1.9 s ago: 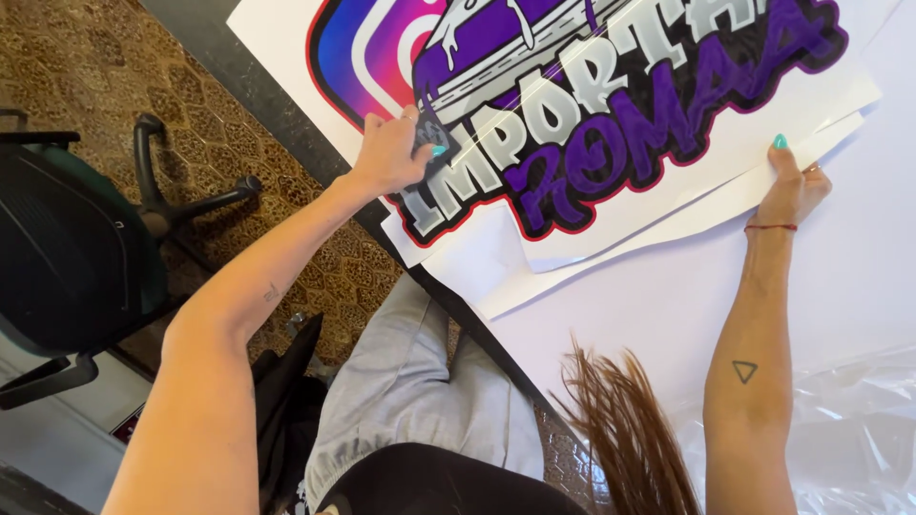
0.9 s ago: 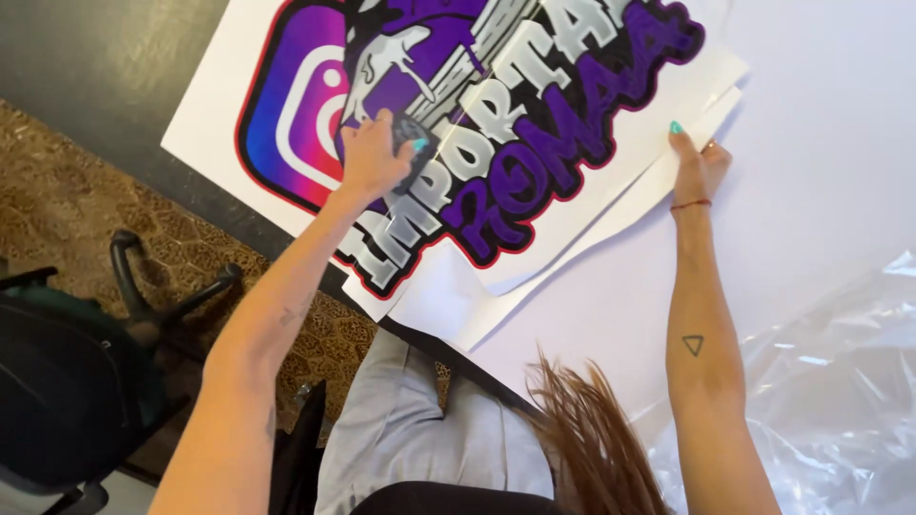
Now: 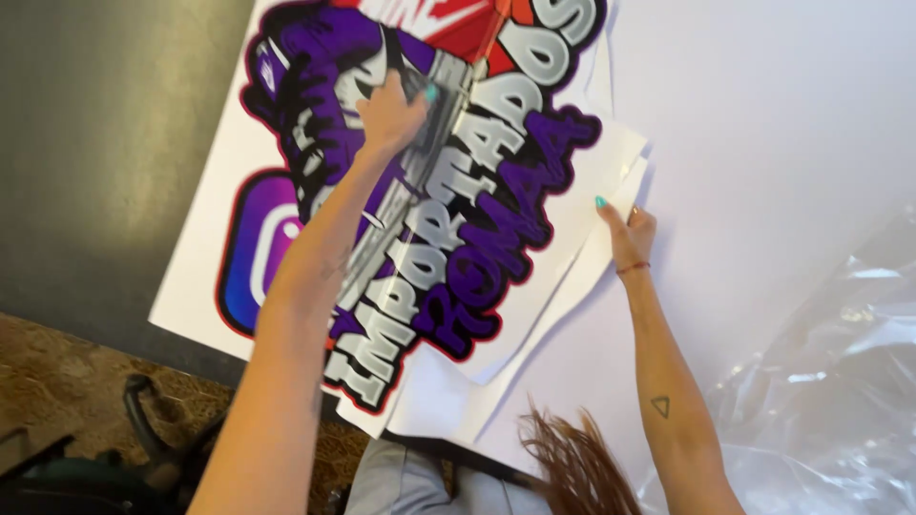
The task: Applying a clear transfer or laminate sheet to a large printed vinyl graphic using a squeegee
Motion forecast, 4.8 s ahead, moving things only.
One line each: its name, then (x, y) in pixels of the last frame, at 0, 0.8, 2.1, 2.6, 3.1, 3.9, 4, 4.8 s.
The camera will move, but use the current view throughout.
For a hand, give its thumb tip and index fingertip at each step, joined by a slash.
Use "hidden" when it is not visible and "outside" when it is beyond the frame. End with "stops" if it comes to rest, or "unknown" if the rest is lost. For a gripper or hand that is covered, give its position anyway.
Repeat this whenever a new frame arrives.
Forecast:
dark grey squeegee: (424, 109) outside (306, 308) (306, 312) (297, 322) (301, 325) (302, 327) (302, 306)
printed vinyl sneaker logo graphic: (408, 160) (411, 136) (415, 237) (415, 237) (415, 237) (415, 237) (415, 237) (409, 215)
white backing paper sheet: (537, 315) (561, 294) (553, 304) (564, 295) (567, 305) (552, 323) stops
left hand: (422, 85)/(396, 72) outside (288, 307)/(273, 302) (290, 308)/(279, 309) (287, 319)/(281, 320) (290, 321)/(267, 323) (288, 321)/(274, 324) (286, 302)/(278, 303)
right hand: (598, 202)/(600, 198) (592, 198)/(616, 227) (569, 276)/(582, 288) (584, 277)/(600, 287) (592, 282)/(614, 296) (585, 269)/(593, 275) (579, 287)/(599, 302) (546, 241)/(558, 258)

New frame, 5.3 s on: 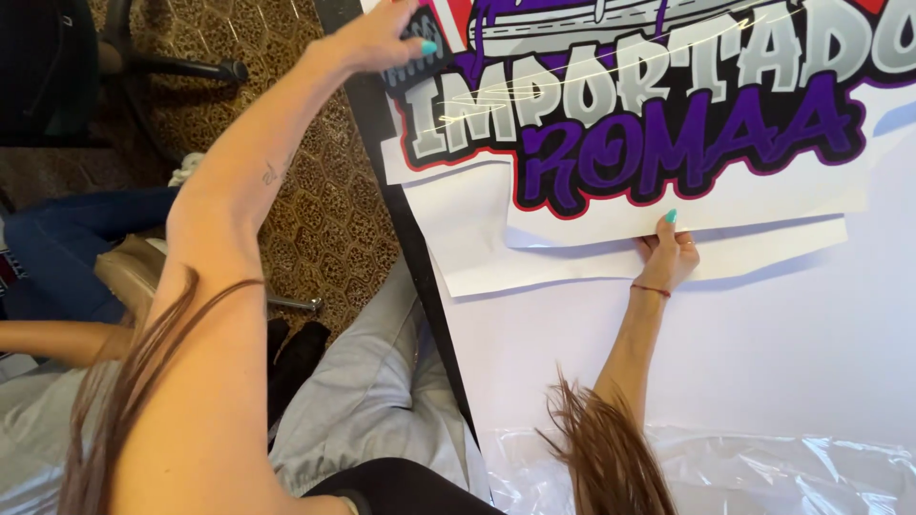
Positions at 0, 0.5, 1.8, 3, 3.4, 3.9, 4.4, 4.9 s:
dark grey squeegee: (415, 51) (428, 79) (476, 51) (475, 52) (476, 54) (486, 67) (502, 70) (458, 56)
printed vinyl sneaker logo graphic: (630, 57) (635, 53) (646, 53) (672, 46) (653, 25) (643, 35) (645, 30) (640, 27)
left hand: (432, 50)/(422, 8) (433, 79)/(424, 51) (482, 41)/(465, 29) (491, 50)/(473, 34) (490, 50)/(474, 28) (492, 59)/(476, 35) (507, 67)/(491, 49) (461, 39)/(454, 29)
right hand: (670, 211)/(662, 233) (673, 209)/(664, 239) (674, 214)/(668, 244) (619, 221)/(633, 269) (613, 223)/(614, 262) (608, 219)/(615, 267) stops

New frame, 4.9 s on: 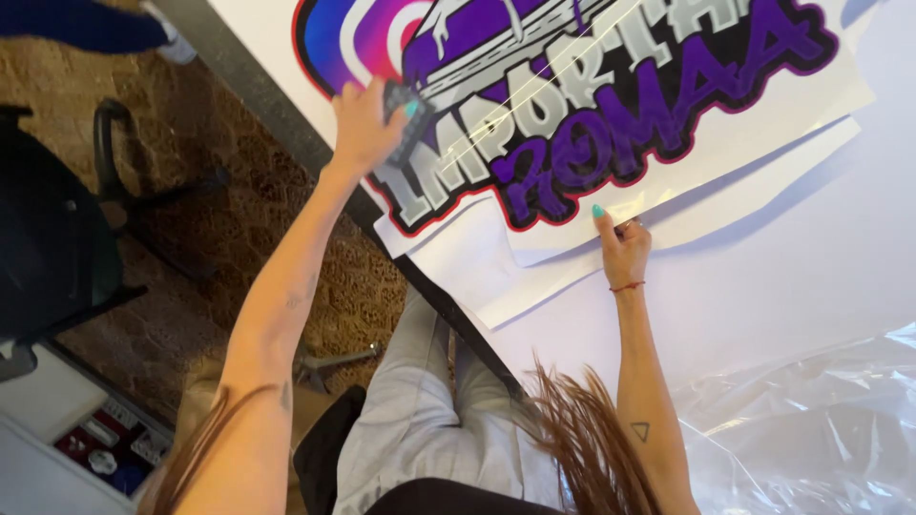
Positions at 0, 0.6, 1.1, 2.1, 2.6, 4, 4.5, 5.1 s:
dark grey squeegee: (406, 122) (453, 120) (432, 120) outside outside outside outside outside
printed vinyl sneaker logo graphic: (558, 54) (555, 54) (555, 19) (560, 7) (546, 26) (563, 3) stops
left hand: (404, 107)/(394, 100) (455, 119)/(439, 99) (441, 110)/(417, 91) outside outside outside outside outside
right hand: (597, 209)/(623, 251) (597, 210)/(620, 253) (598, 205)/(607, 246) (598, 211)/(604, 245) (600, 210)/(605, 245) (715, 157)/(698, 203) stops

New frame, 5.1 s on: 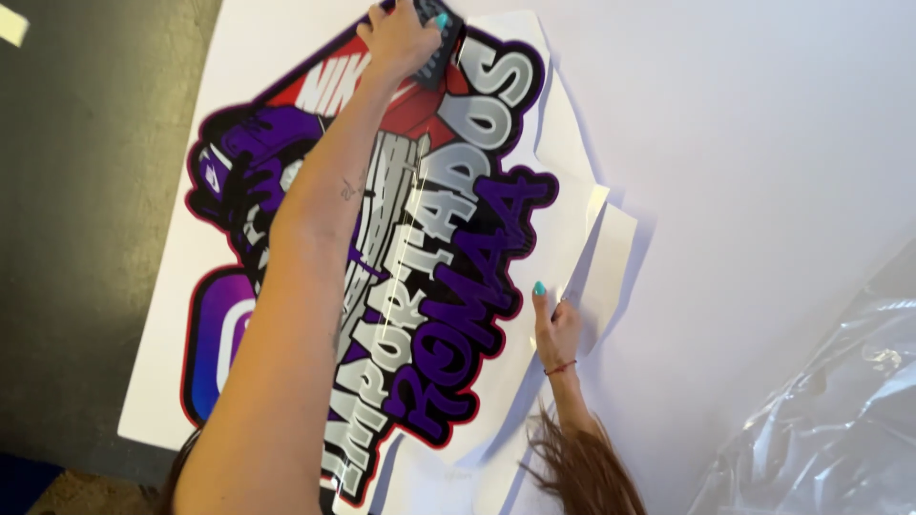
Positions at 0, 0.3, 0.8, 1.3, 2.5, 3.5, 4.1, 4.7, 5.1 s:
dark grey squeegee: (437, 42) (425, 83) (407, 107) (418, 102) (300, 346) (306, 314) (302, 317) stops
printed vinyl sneaker logo graphic: (369, 236) (372, 220) (377, 218) (375, 217) (371, 269) (371, 269) (371, 269) (375, 265) (379, 256)
white backing paper sheet: (558, 343) (558, 343) (558, 343) (558, 343) (557, 350) (588, 340) (598, 337) stops
left hand: (433, 25)/(413, 10) (426, 68)/(406, 47) (402, 88)/(374, 71) (421, 91)/(396, 64) (272, 341)/(271, 340) (277, 316)/(282, 328) (275, 319)/(282, 331) (272, 319)/(279, 327) (273, 318)/(274, 320)
right hand: (539, 290)/(560, 325) (543, 287)/(560, 325) (545, 279)/(562, 317) (541, 280)/(561, 321) (589, 317)/(608, 340) (637, 326)/(667, 365) (652, 334)/(701, 310) (544, 296)/(561, 326) (546, 288)/(557, 305)

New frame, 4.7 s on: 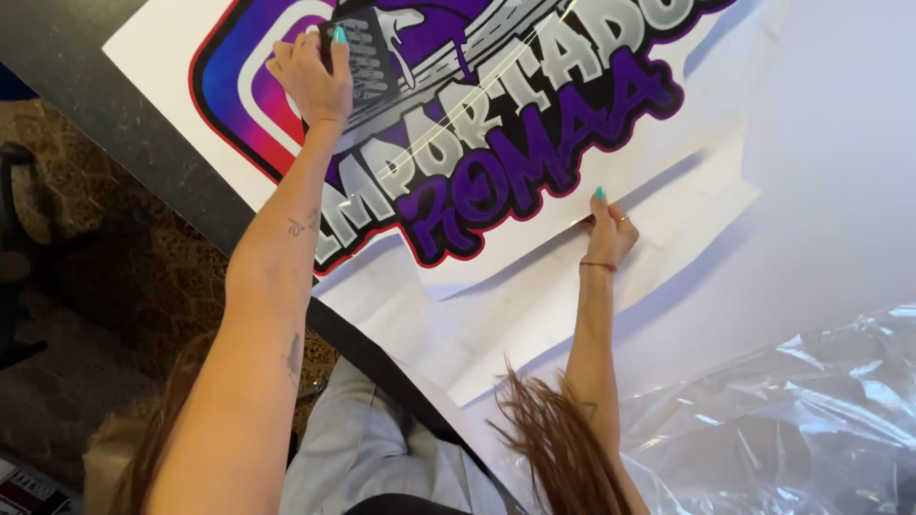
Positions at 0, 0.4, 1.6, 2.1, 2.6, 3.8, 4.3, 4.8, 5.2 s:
dark grey squeegee: (361, 60) (357, 67) hidden hidden outside hidden (541, 28) (509, 54) (492, 76)
printed vinyl sneaker logo graphic: (451, 72) (452, 70) (461, 50) (460, 54) (472, 48) (466, 60) (461, 68) (449, 87) (443, 93)

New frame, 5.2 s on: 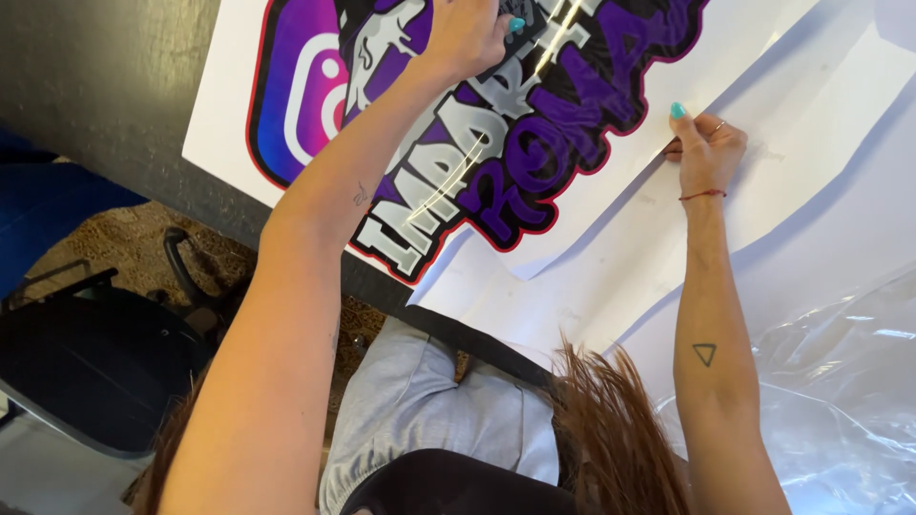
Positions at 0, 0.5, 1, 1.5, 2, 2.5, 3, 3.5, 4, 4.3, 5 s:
dark grey squeegee: (517, 23) (496, 72) (465, 115) (431, 166) (404, 210) (395, 233) (400, 245) (370, 234) (398, 213) (413, 202) (447, 149)
printed vinyl sneaker logo graphic: (472, 60) (469, 90) (471, 100) (474, 108) (481, 112) (476, 111) (475, 111) (473, 100) (473, 98) (470, 103) (477, 82)
left hand: (512, 20)/outside (487, 73)/(487, 32) (455, 118)/(448, 107) (424, 171)/(416, 165) (399, 211)/(387, 213) (390, 238)/(381, 232) (395, 250)/(386, 248) (357, 231)/(356, 223) (387, 206)/(374, 203) (408, 194)/(391, 192) (445, 144)/(442, 153)

